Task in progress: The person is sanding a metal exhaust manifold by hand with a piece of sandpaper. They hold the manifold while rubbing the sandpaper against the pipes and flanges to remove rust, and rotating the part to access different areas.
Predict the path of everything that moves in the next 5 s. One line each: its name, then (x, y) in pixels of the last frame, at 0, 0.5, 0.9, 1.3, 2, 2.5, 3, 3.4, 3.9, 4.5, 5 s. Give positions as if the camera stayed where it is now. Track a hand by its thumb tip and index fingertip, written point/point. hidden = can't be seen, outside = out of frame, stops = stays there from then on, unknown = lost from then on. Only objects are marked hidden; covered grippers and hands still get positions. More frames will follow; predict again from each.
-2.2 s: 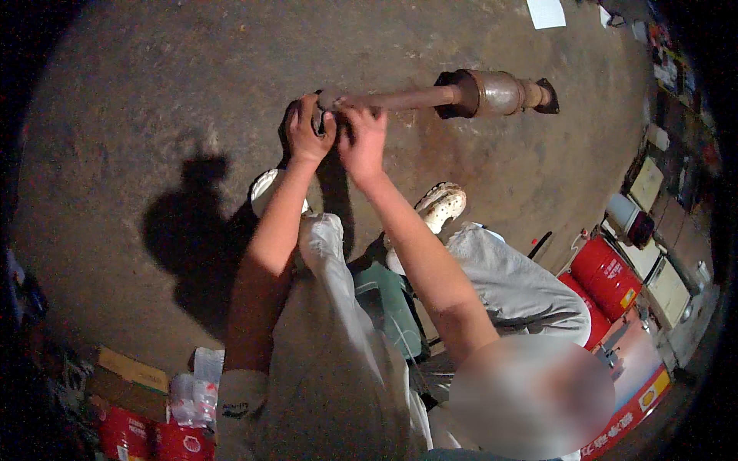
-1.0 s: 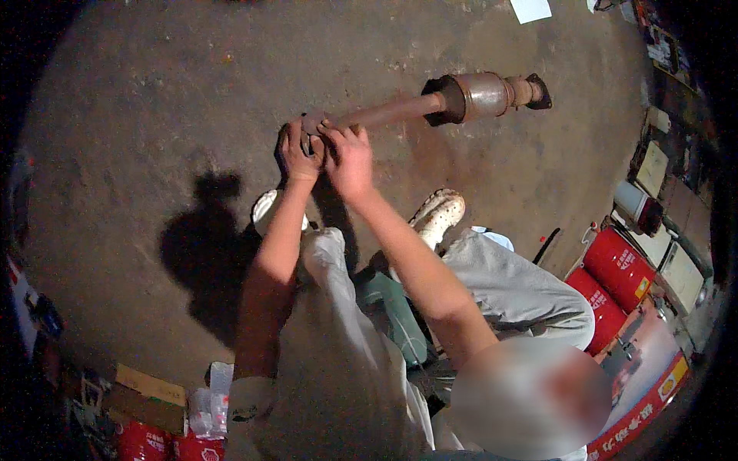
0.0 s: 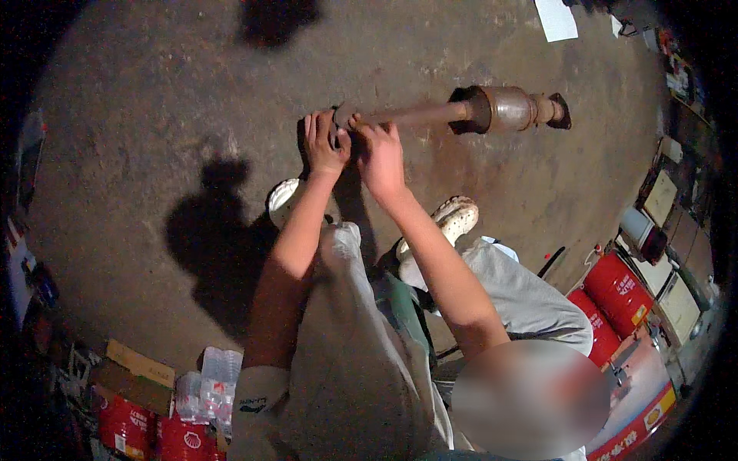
rusty exhaust pipe with catalytic converter: (444, 112) (448, 113) (442, 111) (445, 111) (448, 111) (451, 112) (449, 110) (447, 111) (449, 109) (462, 109) (430, 110)
piece of sandpaper: (346, 116) (389, 102) (372, 110) (372, 109) (414, 111) (385, 110) (350, 114) (367, 111) (401, 104) (434, 100) (452, 98)
right hand: (361, 138)/(354, 116) (397, 139)/(392, 111) (380, 149)/(377, 116) (384, 145)/(380, 117) (410, 131)/(410, 116) (386, 136)/(385, 115) (369, 146)/(357, 122) (383, 138)/(375, 119) (418, 131)/(413, 111) (437, 131)/(439, 108) (453, 124)/(459, 105)

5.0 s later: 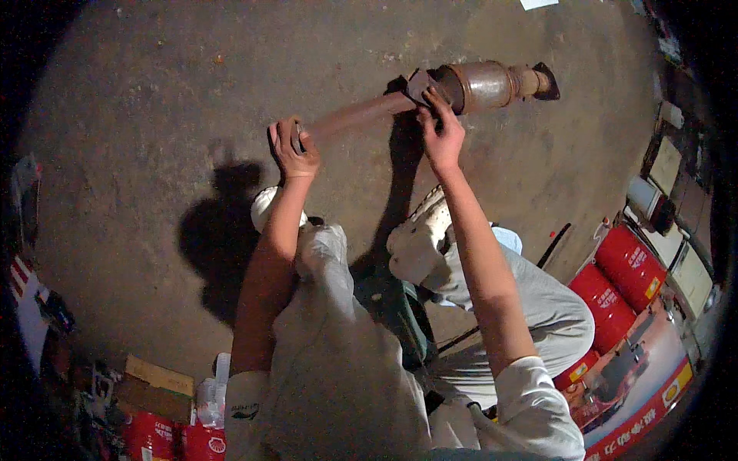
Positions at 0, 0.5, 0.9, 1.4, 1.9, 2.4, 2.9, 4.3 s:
rusty exhaust pipe with catalytic converter: (399, 101) (421, 99) (420, 98) (423, 102) (413, 101) (420, 101) (421, 99) (412, 89)
piece of sandpaper: (421, 85) (366, 104) (384, 98) (319, 122) (306, 126) (326, 119) (383, 93) (330, 121)
left hand: (306, 130)/(297, 120) (308, 130)/(300, 121) (309, 133)/(300, 122) (313, 129)/(303, 119) (307, 135)/(297, 123) (312, 136)/(302, 122) (309, 132)/(299, 121) (305, 140)/(301, 139)
right hand: (427, 113)/(429, 93) (388, 136)/(378, 110) (395, 132)/(390, 105) (344, 151)/(334, 130) (322, 155)/(314, 131) (365, 149)/(346, 125) (401, 121)/(393, 100) (363, 148)/(350, 125)

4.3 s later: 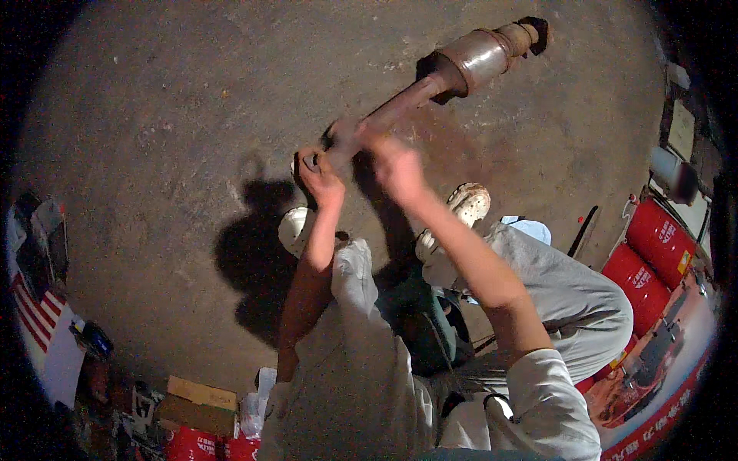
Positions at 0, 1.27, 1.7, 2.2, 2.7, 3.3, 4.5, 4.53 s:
rusty exhaust pipe with catalytic converter: (422, 91) (413, 94) (419, 96) (436, 87) (564, 131) (616, 316) (604, 344) (602, 348)
piece of sandpaper: (346, 134) (370, 117) (372, 129) (355, 136) (497, 72) (587, 241) (496, 130) (498, 134)
left hand: (324, 155)/(321, 154) (324, 173)/(323, 171) (329, 172)/(328, 174) (343, 158)/(332, 159) (492, 126)/(470, 94) (621, 303)/(664, 292) (560, 376)/(580, 385) (561, 376)/(584, 383)
right hand: (382, 156)/(366, 136) (394, 142)/(381, 121) (399, 158)/(388, 135) (386, 159)/(375, 137) (488, 123)/(506, 94) (591, 244)/(601, 220) (499, 160)/(499, 131) (500, 166)/(501, 138)

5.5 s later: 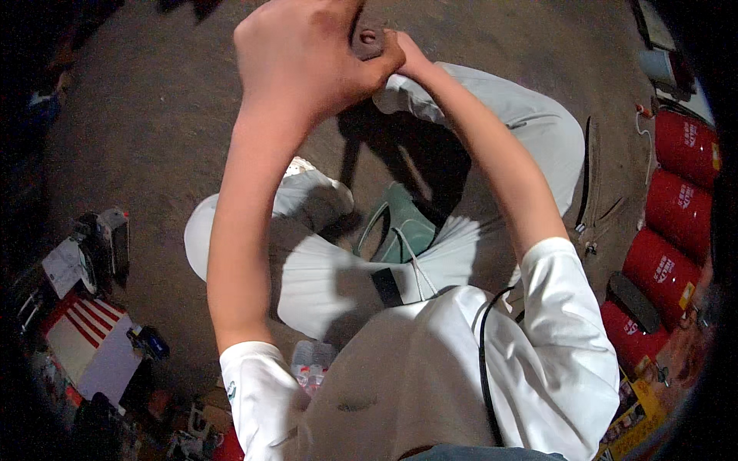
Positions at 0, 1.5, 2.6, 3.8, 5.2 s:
piece of sandpaper: hidden (347, 43) (346, 47) (352, 31) (365, 49)
left hand: (381, 34)/(346, 6) (357, 65)/(320, 42) (346, 73)/(309, 53) (357, 90)/(329, 72) (348, 88)/(317, 67)
right hand: (367, 45)/(360, 34) (366, 59)/(358, 43) (352, 49)/(352, 38) (359, 35)/(365, 34) (364, 54)/(364, 51)

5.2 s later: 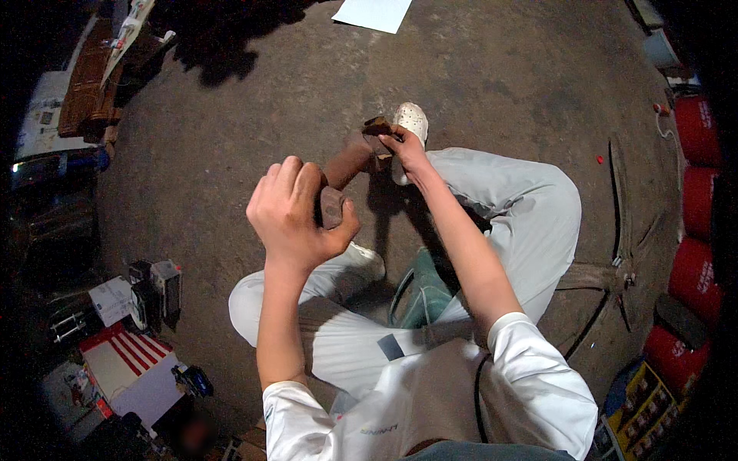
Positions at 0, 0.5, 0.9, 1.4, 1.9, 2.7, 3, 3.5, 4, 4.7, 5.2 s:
rusty exhaust pipe with catalytic converter: (349, 161) (349, 164) (339, 165) (308, 172) (307, 185) (326, 157) (337, 161) (341, 168) (338, 158) (338, 156) (347, 158)
piece of sandpaper: (377, 131) (361, 134) (350, 128) (368, 117) (368, 123) (367, 133) (369, 143) (369, 149) (394, 97) (375, 138) (365, 133)
left hand: (341, 201)/(314, 190) (336, 195)/(313, 182) (332, 185)/(302, 168) (316, 173)/(290, 147) (310, 185)/(283, 159) (313, 234)/(298, 203) (319, 247)/(312, 221) (327, 254)/(322, 233) (329, 233)/(322, 210) (338, 225)/(319, 209) (369, 236)/(328, 214)
right hand: (377, 137)/(378, 132) (366, 142)/(370, 134) (356, 126)/(360, 119) (353, 126)/(358, 121) (356, 129)/(352, 126) (365, 131)/(357, 119) (360, 140)/(356, 136) (360, 143)/(356, 141) (380, 98)/(383, 93) (368, 140)/(380, 131) (360, 133)/(365, 123)

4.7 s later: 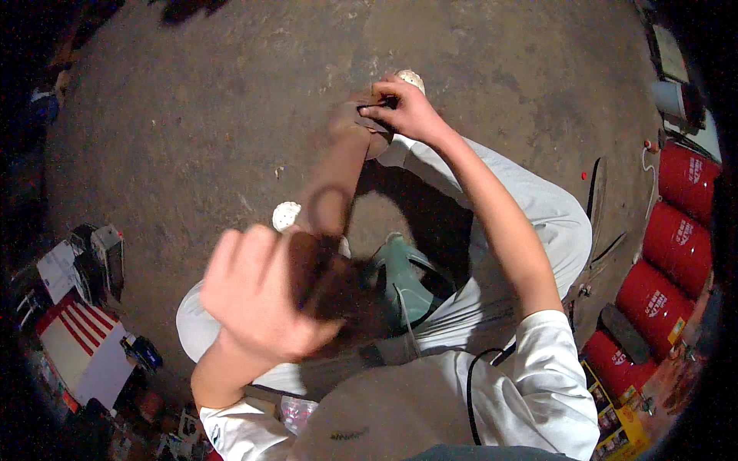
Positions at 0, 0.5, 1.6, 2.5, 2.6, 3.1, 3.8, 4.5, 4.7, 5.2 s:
rusty exhaust pipe with catalytic converter: (344, 161) (363, 170) (376, 174) (367, 177) (356, 175) (359, 176) (380, 174) (380, 175) (369, 174) (371, 172)
piece of sandpaper: (371, 112) (358, 103) (377, 102) (355, 95) (357, 96) (355, 96) (373, 94) (361, 112) stops
left hand: (335, 277)/(308, 256) (386, 304)/(323, 267) (404, 295)/(342, 261) (368, 284)/(340, 255) (354, 274)/(324, 246) (353, 269)/(324, 234) (367, 264)/(327, 237) (349, 270)/(313, 250) (338, 266)/(303, 236) (337, 265)/(298, 246)
right hand: (361, 113)/(379, 104) (351, 101)/(359, 89) (366, 100)/(380, 94) (350, 91)/(359, 79) (351, 97)/(359, 85) (347, 96)/(360, 85) (366, 93)/(378, 85) (359, 106)/(371, 99) (364, 107)/(376, 101) (362, 109)/(377, 108)

